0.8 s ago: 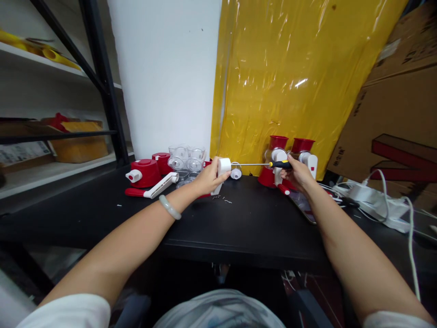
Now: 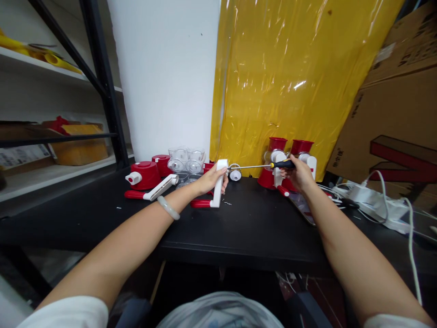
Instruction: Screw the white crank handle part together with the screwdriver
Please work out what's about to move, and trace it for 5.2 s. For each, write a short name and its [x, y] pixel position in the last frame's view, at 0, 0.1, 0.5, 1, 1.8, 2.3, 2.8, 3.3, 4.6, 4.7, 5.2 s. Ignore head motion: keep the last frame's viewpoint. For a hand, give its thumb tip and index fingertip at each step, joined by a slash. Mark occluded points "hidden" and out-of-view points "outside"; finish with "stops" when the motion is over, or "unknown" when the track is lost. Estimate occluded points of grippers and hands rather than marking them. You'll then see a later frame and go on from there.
white crank handle with red grip: [218, 184] [218, 184] [216, 184] [216, 184] [222, 171] [221, 170] [219, 176] [218, 181] [218, 177] stops
black and yellow screwdriver: [272, 165] [272, 165] [271, 164] [270, 167] [270, 168] [273, 167] [260, 179] [259, 181] [267, 175] [267, 174] [265, 171]
left hand: [231, 166]/[226, 176] [230, 165]/[226, 176] [227, 162]/[224, 180] [229, 166]/[222, 173] [230, 175]/[225, 167] [229, 173]/[222, 166] [226, 182]/[223, 172] [219, 192]/[221, 182] [226, 189]/[222, 175] stops
right hand: [288, 153]/[286, 161] [288, 155]/[288, 160] [285, 159]/[287, 160] [282, 158]/[285, 162] [281, 158]/[285, 170] [286, 156]/[285, 163] [270, 166]/[273, 169] [270, 168]/[273, 171] [280, 162]/[283, 167] [281, 161]/[284, 166] [279, 158]/[282, 160]

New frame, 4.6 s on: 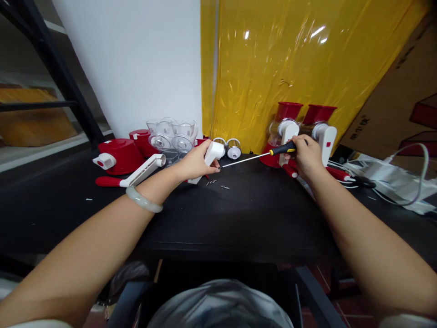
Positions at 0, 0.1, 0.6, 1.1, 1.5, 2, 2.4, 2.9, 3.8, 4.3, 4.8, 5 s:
white crank handle with red grip: [210, 157] [211, 157] [210, 156] [207, 153] [204, 153] [203, 153] [208, 161] [208, 163] [201, 156] [191, 155] stops
black and yellow screwdriver: [271, 152] [271, 151] [269, 148] [273, 149] [275, 150] [275, 150] [264, 161] [263, 161] [277, 149] [274, 144] stops
left hand: [220, 171]/[216, 155] [220, 171]/[217, 154] [217, 172]/[216, 155] [216, 169]/[213, 153] [217, 166]/[213, 150] [216, 166]/[214, 149] [210, 174]/[212, 163] [209, 178]/[213, 167] [217, 165]/[215, 151] [211, 144]/[206, 135] stops
right hand: [289, 136]/[292, 142] [290, 134]/[294, 141] [290, 130]/[294, 133] unknown

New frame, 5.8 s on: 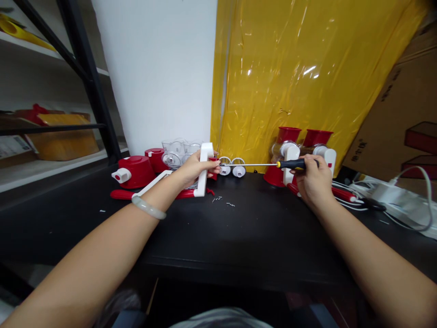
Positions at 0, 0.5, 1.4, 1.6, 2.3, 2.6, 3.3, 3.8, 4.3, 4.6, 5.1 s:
white crank handle with red grip: [203, 172] [203, 171] [203, 171] [203, 170] [203, 172] [204, 171] [205, 172] [206, 157] stops
left hand: [222, 164]/[218, 156] [223, 163]/[215, 154] [222, 163]/[215, 153] [222, 161]/[216, 153] [222, 159]/[215, 154] [222, 161]/[215, 152] [221, 167]/[217, 154] [227, 165]/[213, 153] stops
right hand: [305, 151]/[306, 159] [304, 153]/[303, 159] [302, 153]/[302, 158] [303, 153]/[303, 158] [317, 147]/[317, 155] [314, 148]/[313, 155] [314, 148]/[315, 155] [316, 147]/[315, 155] [313, 148]/[313, 155] stops

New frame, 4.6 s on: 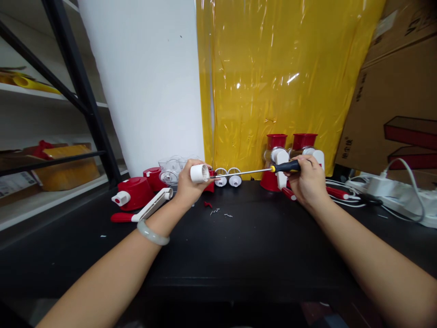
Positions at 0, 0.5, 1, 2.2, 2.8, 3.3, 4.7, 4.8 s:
white crank handle with red grip: [199, 175] [199, 175] [200, 175] [200, 175] [203, 175] [206, 177] [201, 182] [202, 185]
black and yellow screwdriver: [272, 169] [272, 169] [271, 169] [268, 171] [266, 169] [270, 169] [271, 183] [271, 187]
left hand: [216, 179]/[203, 168] [218, 179]/[203, 169] [218, 180]/[203, 169] [214, 180]/[203, 169] [216, 180]/[205, 171] [217, 181]/[209, 172] [213, 180]/[203, 175] [213, 181]/[205, 177]
right hand: [297, 153]/[298, 160] [295, 155]/[297, 160] [294, 155]/[297, 160] [292, 156]/[291, 163] [292, 162]/[286, 160] [294, 158]/[287, 158] [292, 165]/[287, 169] [293, 168]/[287, 175]

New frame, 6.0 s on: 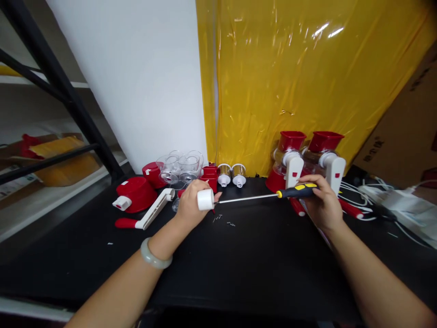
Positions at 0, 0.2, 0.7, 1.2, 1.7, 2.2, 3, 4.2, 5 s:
white crank handle with red grip: [205, 200] [208, 199] [207, 197] [206, 194] [206, 193] [204, 192] [205, 191] [208, 208] [209, 210]
right hand: [308, 185]/[301, 179] [312, 184]/[306, 178] [317, 181]/[313, 179] [311, 178]/[299, 182] [303, 184]/[296, 181] [300, 181]/[293, 185] [304, 189]/[294, 181] [303, 184]/[298, 181] [302, 178]/[296, 183]

